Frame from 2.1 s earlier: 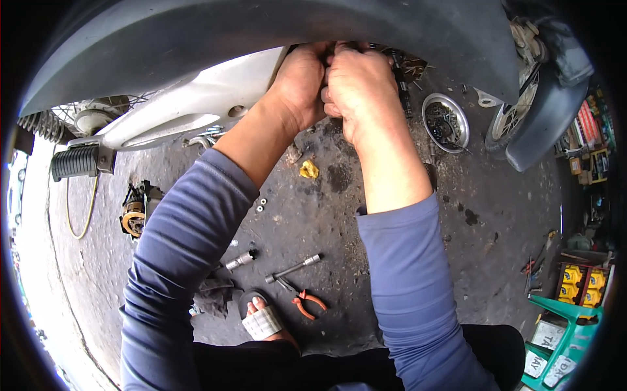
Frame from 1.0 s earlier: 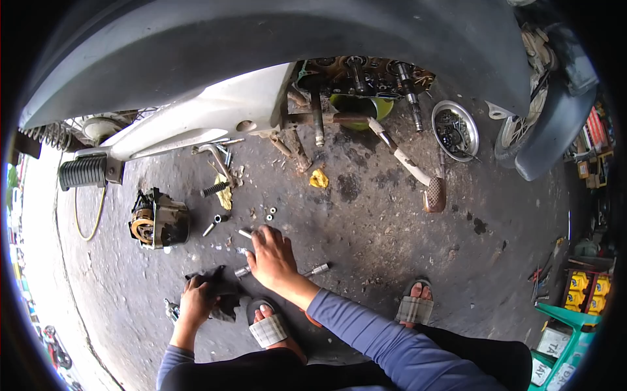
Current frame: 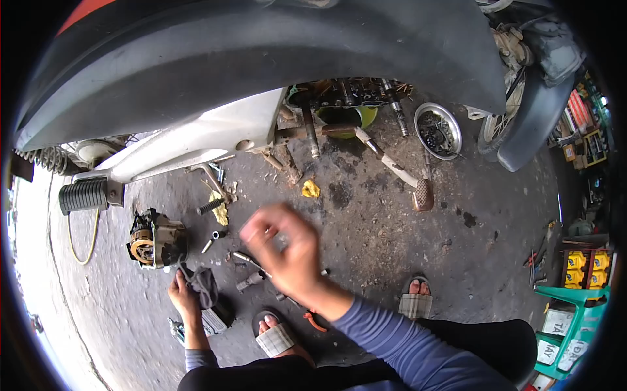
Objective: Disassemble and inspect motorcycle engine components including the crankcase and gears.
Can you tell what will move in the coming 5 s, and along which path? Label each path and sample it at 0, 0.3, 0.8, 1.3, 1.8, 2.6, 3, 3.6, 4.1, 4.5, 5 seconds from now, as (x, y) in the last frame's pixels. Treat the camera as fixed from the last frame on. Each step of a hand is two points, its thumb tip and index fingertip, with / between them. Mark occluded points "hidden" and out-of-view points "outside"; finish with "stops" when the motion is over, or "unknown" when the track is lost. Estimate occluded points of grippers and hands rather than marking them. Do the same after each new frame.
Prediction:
engine crankcase with long studs: (348, 92) (348, 92) (348, 92) (351, 110) (331, 124) (343, 99) (341, 96) (353, 103) (365, 58) (355, 58) (360, 60)
dark gray rag: (203, 288) (213, 297) (232, 290) stops
left hand: (181, 271)/(192, 274) (193, 279)/(202, 281) (308, 219)/(297, 204) (308, 95)/(304, 113) (301, 98)/(305, 118) (304, 86)/(304, 118) (306, 84)/(308, 121) (300, 91)/(308, 114) (294, 97)/(295, 129) (275, 92)/(295, 124) (274, 88)/(287, 128)
right hand: (265, 224)/(266, 225) (367, 96)/(346, 117) (369, 299)/(385, 291) (448, 70)/(430, 65) (367, 121)/(367, 126) (440, 90)/(427, 83) (434, 87)/(424, 81) (438, 73)/(428, 71) (428, 65)/(418, 75) (425, 69)/(421, 82) (436, 72)/(425, 74)

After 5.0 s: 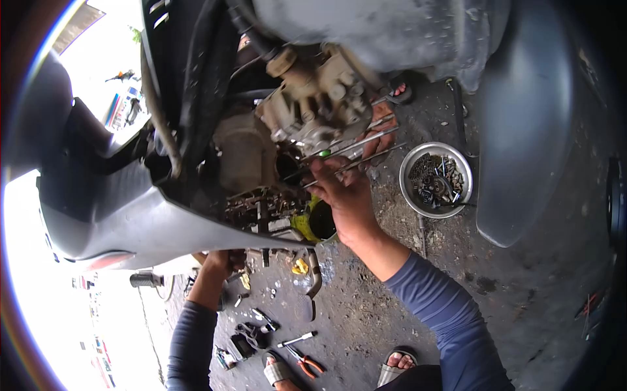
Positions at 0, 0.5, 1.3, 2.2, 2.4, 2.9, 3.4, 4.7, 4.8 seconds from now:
engine crankcase with long studs: (253, 186) (269, 223) (282, 208) (287, 124) (291, 127) (285, 126) (277, 218) (290, 133) (297, 134)
left hand: (222, 217)/(239, 242) (238, 215)/(246, 234) (244, 218)/(262, 228) (250, 216)/(254, 227) (251, 218)/(251, 231) (248, 217)/(250, 228) (246, 217)/(253, 230) (267, 214)/(274, 231) (270, 214)/(278, 230)
right hand: (319, 164)/(321, 164) (348, 141)/(342, 136) (370, 139)/(361, 136) (330, 132)/(325, 134) (334, 135)/(329, 141) (336, 135)/(329, 139) (338, 136)/(324, 141) (353, 138)/(350, 143) (358, 140)/(356, 145)

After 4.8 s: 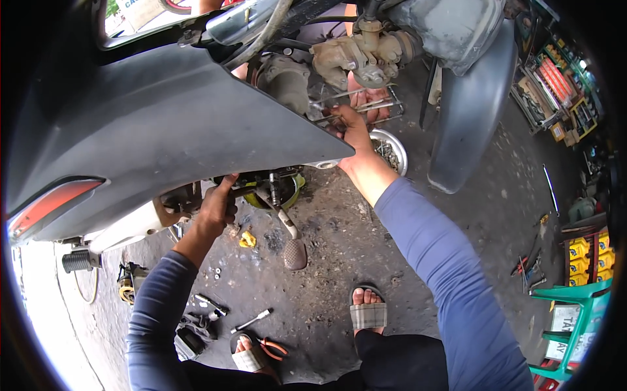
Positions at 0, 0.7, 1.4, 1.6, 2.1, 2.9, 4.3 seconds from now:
engine crankcase with long studs: (281, 92) (301, 132) (298, 133) (297, 136) stops
left hand: (234, 171)/(237, 191) (279, 157)/(270, 179) (278, 160)/(268, 188) (279, 162)/(269, 191) (275, 162)/(269, 185) (277, 169)/(274, 190) (275, 168)/(264, 188)
right hand: (336, 105)/(332, 110) (377, 125)/(375, 128) (375, 127)/(372, 126) (374, 129)/(372, 126) (374, 122)/(371, 120) (371, 130)/(367, 127) (369, 130)/(364, 127)

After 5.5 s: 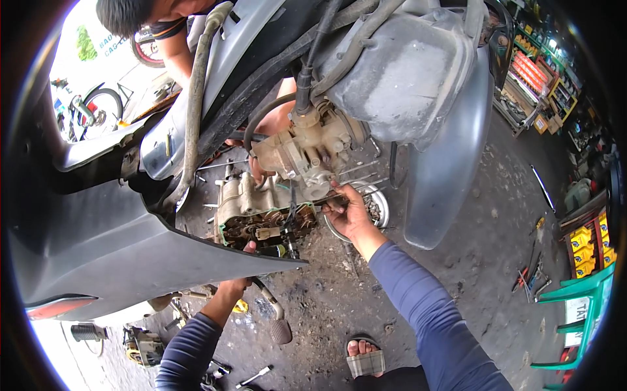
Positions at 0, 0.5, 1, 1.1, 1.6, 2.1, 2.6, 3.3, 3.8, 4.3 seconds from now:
engine crankcase with long studs: (266, 210) (262, 210) (263, 213) (265, 215) (299, 232) (352, 267) (400, 290) (534, 342) hidden (570, 80)
left hand: (252, 243)/(250, 265) (253, 243)/(250, 266) (254, 244)/(251, 263) (255, 244)/(250, 264) (265, 258)/(258, 264) (302, 273)/(284, 278) (312, 295)/(300, 283) (365, 390)/(335, 390) (531, 333)/(511, 322) (560, 163)/(540, 153)
right hand: (339, 186)/(336, 185) (339, 188)/(334, 185) (341, 189)/(336, 187) (343, 193)/(340, 191) (366, 241)/(364, 236) (400, 278)/(398, 277) (403, 314)/(395, 314) outside/(460, 384) (554, 363)/(543, 349) (592, 169)/(577, 166)

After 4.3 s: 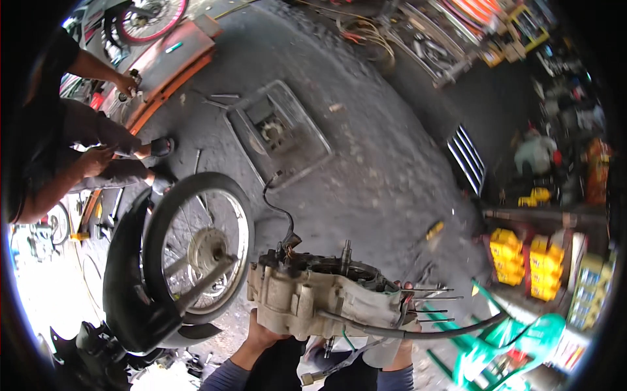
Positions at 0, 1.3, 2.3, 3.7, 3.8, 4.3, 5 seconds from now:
engine crankcase with long studs: (325, 298) (266, 111) (266, 120) (261, 116) stops
left hand: (297, 329)/(287, 302) (275, 162)/(261, 165) (279, 153)/(261, 163) (475, 325)/(470, 333) (475, 325)/(470, 332) (461, 365)/(465, 362) outside
right hand: (417, 320)/(409, 286) (311, 90)/(302, 88) (328, 82)/(324, 89) (401, 74)/(400, 74) (392, 89)/(393, 88) (295, 280)/(301, 272) outside

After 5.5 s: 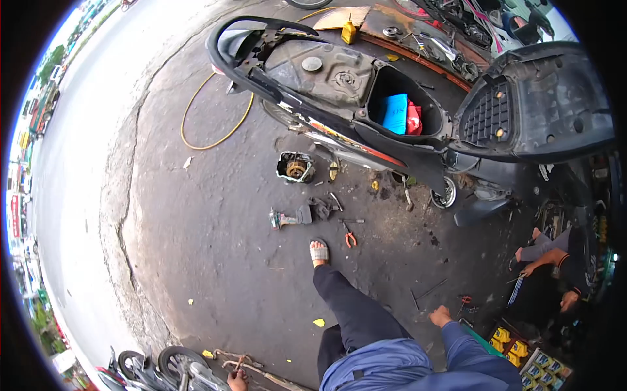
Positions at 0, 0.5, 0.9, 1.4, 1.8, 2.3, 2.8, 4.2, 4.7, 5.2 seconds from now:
dark gray rag: (319, 207) (328, 203) (317, 255) (351, 304) (402, 344) (502, 346) (521, 331) (534, 345) (538, 330) (521, 291)
left hand: (240, 366)/(239, 365) (308, 267)/(309, 264) (322, 249)/(323, 252) (352, 320)/(353, 312) (430, 343)/(423, 334) (525, 355)/(522, 346) (525, 331)/(516, 332) (533, 355)/(531, 352) (539, 341)/(541, 329) (527, 270)/(527, 275)
right hand: (431, 310)/(436, 308) (332, 212)/(339, 206) (307, 263)/(309, 265) (370, 311)/(367, 304) (411, 341)/(414, 337) (493, 335)/(498, 331) (530, 344)/(529, 334) (538, 332)/(546, 322) (527, 344)/(540, 323) (545, 324)/(556, 312)

